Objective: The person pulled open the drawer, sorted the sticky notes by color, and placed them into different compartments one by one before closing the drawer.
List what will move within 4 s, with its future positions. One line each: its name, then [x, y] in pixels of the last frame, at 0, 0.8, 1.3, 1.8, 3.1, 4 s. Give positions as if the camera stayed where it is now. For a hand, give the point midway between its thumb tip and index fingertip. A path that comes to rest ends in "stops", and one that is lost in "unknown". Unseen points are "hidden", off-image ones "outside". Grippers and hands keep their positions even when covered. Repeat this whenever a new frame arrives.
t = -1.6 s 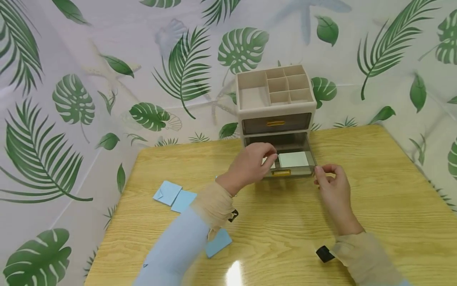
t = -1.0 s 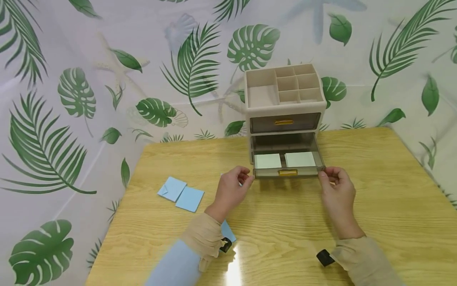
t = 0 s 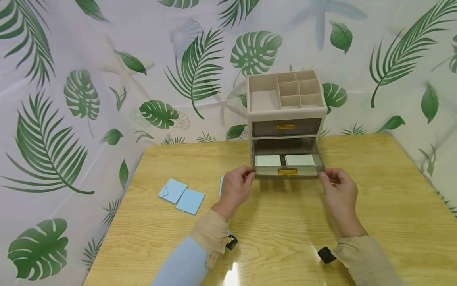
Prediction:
translucent drawer with yellow handle: [286, 165] [284, 156] [284, 149] [283, 147] stops
left hand: [260, 170] [260, 160] [259, 154] [257, 149] [253, 136] [277, 120]
right hand: [321, 169] [319, 158] [317, 152] [316, 148] [309, 160] [285, 157]

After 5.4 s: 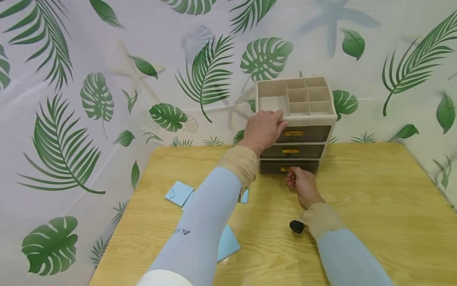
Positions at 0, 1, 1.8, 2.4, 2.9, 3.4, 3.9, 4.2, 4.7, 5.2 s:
translucent drawer with yellow handle: [288, 167] [289, 168] [290, 174] [290, 182] [293, 186] stops
left hand: [285, 126] [286, 125] [286, 125] [286, 125] [286, 125] [285, 123] [257, 147] [247, 192] [232, 213] [233, 224]
right hand: [291, 169] [292, 171] [292, 179] [293, 189] [297, 194] [298, 195] [326, 190] [326, 186] [322, 191] [322, 191]

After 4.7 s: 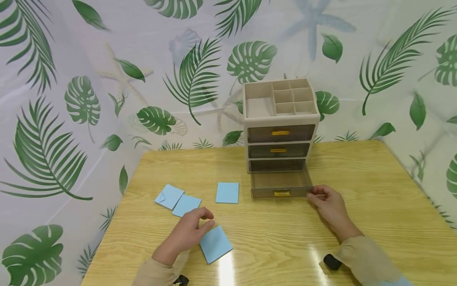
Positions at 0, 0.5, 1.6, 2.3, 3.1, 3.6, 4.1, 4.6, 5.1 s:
blue sticky note pad: [216, 245] [216, 245] [226, 237] [242, 234] [262, 208] [257, 211] [273, 200] [286, 171] [289, 172]
left hand: [223, 213] [224, 225] [235, 230] [246, 220] [263, 190] [265, 191] [274, 182] [284, 160] [286, 160]

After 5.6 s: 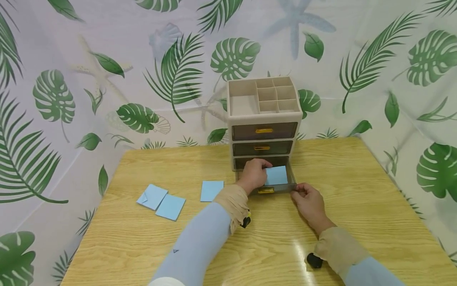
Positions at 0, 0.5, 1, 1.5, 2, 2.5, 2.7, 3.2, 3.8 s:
left hand: [271, 165] [271, 167] [271, 170] [261, 171] [196, 184] [185, 204] stops
right hand: [294, 186] [294, 186] [294, 186] [294, 186] [295, 182] [297, 177] stops

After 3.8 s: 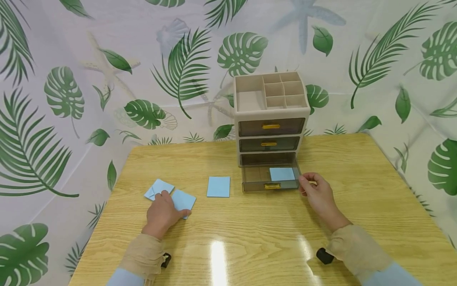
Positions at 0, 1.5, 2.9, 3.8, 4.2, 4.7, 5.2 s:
blue sticky note pad: [183, 202] [210, 189] [267, 168] [274, 171] [278, 173] [282, 174] [283, 174]
left hand: [190, 202] [212, 187] [261, 162] [269, 164] [268, 168] [270, 168] [271, 172]

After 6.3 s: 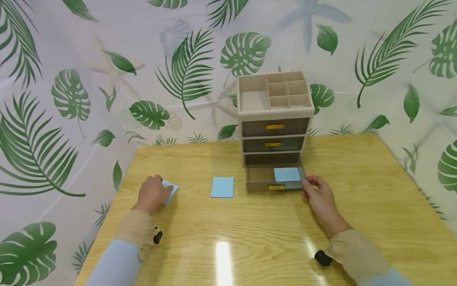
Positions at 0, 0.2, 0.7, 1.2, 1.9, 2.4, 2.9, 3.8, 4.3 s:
blue sticky note pad with creased corner: [167, 191] [167, 190] [166, 191] [166, 191] [166, 193] [168, 191] [171, 190] [184, 193] [193, 192]
left hand: [179, 179] [173, 185] [169, 188] [168, 190] [169, 188] [174, 187] [178, 186] [189, 184] [195, 180]

